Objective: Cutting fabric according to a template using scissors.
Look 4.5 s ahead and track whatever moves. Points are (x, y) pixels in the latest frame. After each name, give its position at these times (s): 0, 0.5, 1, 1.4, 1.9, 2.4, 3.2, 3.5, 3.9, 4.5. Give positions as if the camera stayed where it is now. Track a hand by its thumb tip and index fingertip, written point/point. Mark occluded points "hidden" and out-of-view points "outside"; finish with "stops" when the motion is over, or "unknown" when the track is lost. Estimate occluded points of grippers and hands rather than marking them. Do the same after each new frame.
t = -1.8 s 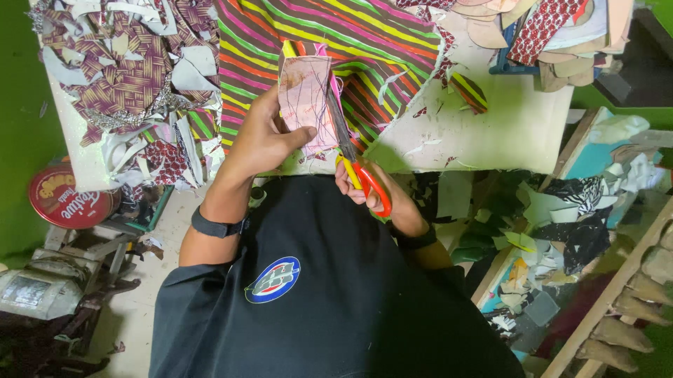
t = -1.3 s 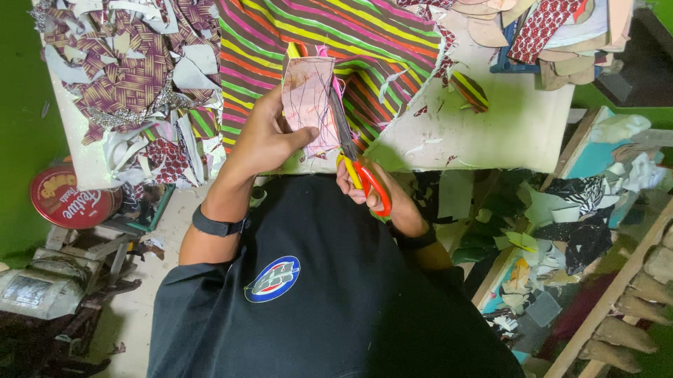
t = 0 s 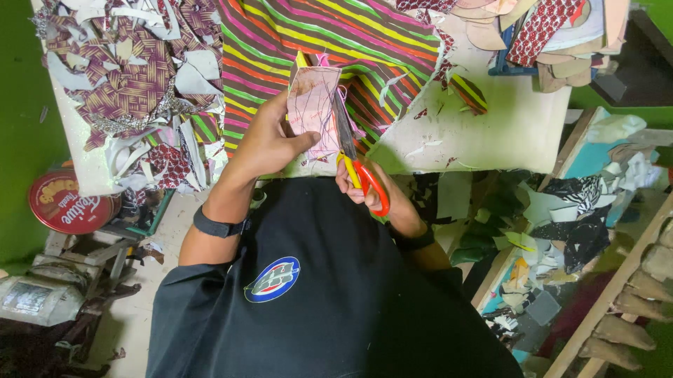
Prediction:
small striped fabric piece: (309, 60) (308, 62) (300, 48) (300, 50) (300, 50) (300, 50) (299, 51) (298, 53) (300, 56) (303, 58)
left hand: (320, 137)/(321, 95) (319, 141)/(319, 91) (312, 135)/(306, 78) (315, 136)/(305, 78) (317, 136)/(308, 79) (315, 135)/(309, 76) (316, 126)/(309, 82) (309, 108)/(310, 85) (310, 112)/(307, 85) (312, 113)/(308, 84)
right hand: (373, 203)/(343, 175) (353, 184)/(345, 175) (370, 206)/(336, 175) (349, 199)/(335, 176) (349, 170)/(339, 175) (346, 176)/(337, 175) (345, 191)/(342, 175) (350, 166)/(342, 176) (358, 203)/(334, 177) (350, 198)/(335, 177)

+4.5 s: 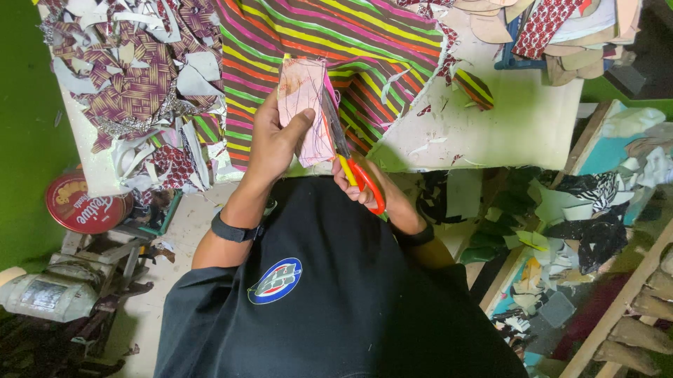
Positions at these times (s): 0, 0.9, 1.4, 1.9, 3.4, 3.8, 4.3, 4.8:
red and yellow handled scissors: (345, 155) (346, 155) (345, 155) (348, 156) (349, 159) (350, 159) (419, 105) (382, 110)
pink paper template: (306, 109) (306, 109) (309, 112) (313, 116) (317, 126) (310, 124) (310, 132) (313, 141)
small striped fabric piece: (301, 57) (301, 55) (305, 60) (309, 64) (311, 76) (303, 73) (310, 81) (310, 96)
left hand: (311, 112)/(307, 83) (311, 111)/(308, 82) (314, 114)/(312, 83) (318, 117)/(319, 85) (320, 128)/(323, 99) (313, 126)/(313, 97) (313, 136)/(312, 108) (316, 146)/(318, 117)
right hand: (350, 198)/(336, 176) (365, 199)/(342, 177) (370, 199)/(337, 177) (367, 201)/(337, 172) (364, 204)/(339, 180) (364, 210)/(340, 176) (378, 129)/(394, 116) (346, 139)/(359, 124)

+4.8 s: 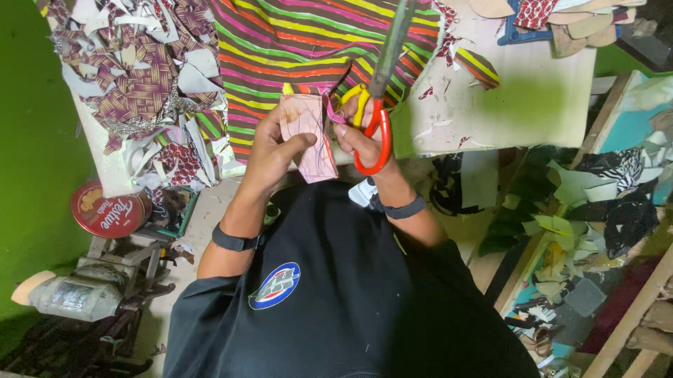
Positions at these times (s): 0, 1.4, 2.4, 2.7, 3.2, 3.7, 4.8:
red and yellow handled scissors: (375, 97) (357, 164) (355, 155) stops
pink paper template: (308, 134) (278, 114) (310, 130) (315, 128) (320, 131) stops
small striped fabric piece: (301, 89) (267, 66) (299, 86) (299, 81) (294, 90) stops
left hand: (311, 140)/(311, 110) (282, 105)/(269, 82) (314, 122)/(301, 102) (319, 118)/(314, 97) stops
right hand: (341, 130)/(353, 114) (353, 199)/(350, 181) (357, 158)/(349, 173) (355, 189)/(344, 177) (357, 182)/(337, 165) (355, 182)/(340, 169) (351, 167)/(347, 174)

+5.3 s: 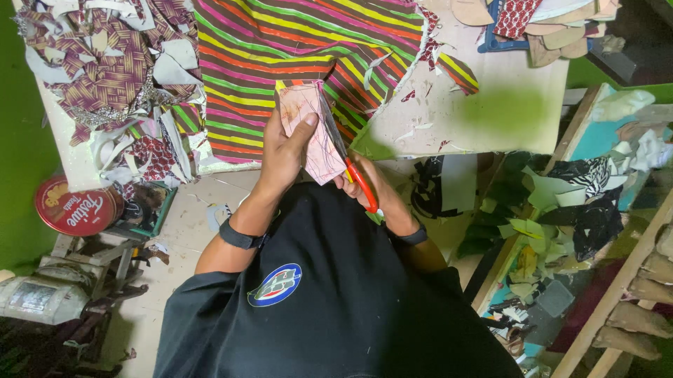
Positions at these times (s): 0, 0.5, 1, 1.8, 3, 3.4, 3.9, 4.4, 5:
small striped fabric piece: (292, 84) (292, 85) (294, 86) (297, 87) (297, 86) (299, 86) (303, 86) stops
left hand: (311, 117)/(311, 100) (312, 119)/(310, 99) (314, 119)/(311, 99) (315, 122)/(314, 100) (314, 119)/(304, 88) (315, 118)/(305, 89) (318, 119)/(310, 90) (320, 120)/(311, 88) (321, 121)/(314, 94)

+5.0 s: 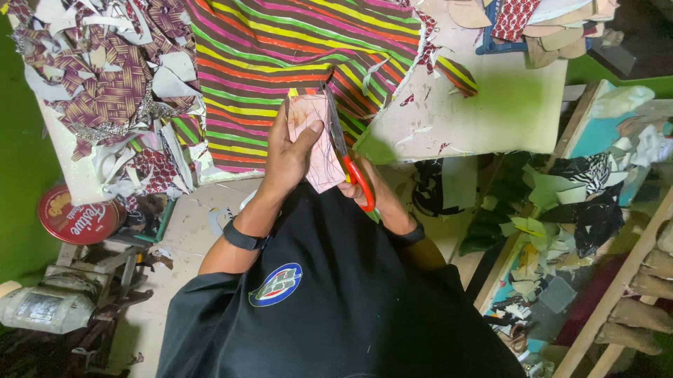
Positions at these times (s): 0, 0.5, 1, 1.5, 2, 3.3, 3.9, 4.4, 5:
right hand: (351, 189)/(337, 171) (343, 190)/(339, 166) (347, 188)/(336, 163) (343, 188)/(341, 160) (348, 190)/(339, 156) (353, 192)/(334, 166) (344, 182)/(342, 172) stops

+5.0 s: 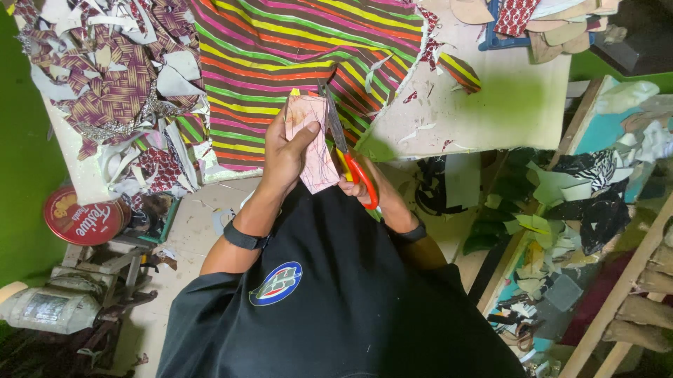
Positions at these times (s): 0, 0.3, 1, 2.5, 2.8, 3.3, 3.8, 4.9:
red and yellow handled scissors: (344, 152) (345, 152) (343, 151) (385, 107) (391, 102) (379, 103) (365, 105) (365, 105)
pink paper template: (311, 142) (312, 142) (312, 142) (355, 115) (376, 107) (415, 114) (422, 149) (381, 136)
small striped fabric piece: (304, 92) (305, 93) (305, 93) (335, 112) (356, 115) (391, 110) (413, 121) (442, 89)
left hand: (317, 125)/(312, 97) (318, 125)/(315, 99) (317, 126)/(315, 102) (347, 112)/(343, 86) (369, 112)/(359, 77) (410, 122)/(397, 103) (423, 146)/(417, 119) (370, 133)/(365, 124)
right hand: (352, 192)/(342, 171) (360, 195)/(344, 170) (351, 193)/(341, 170) (385, 122)/(395, 102) (393, 122)/(402, 99) (388, 111)/(384, 93) (420, 114)/(419, 112) (456, 102)/(466, 92)

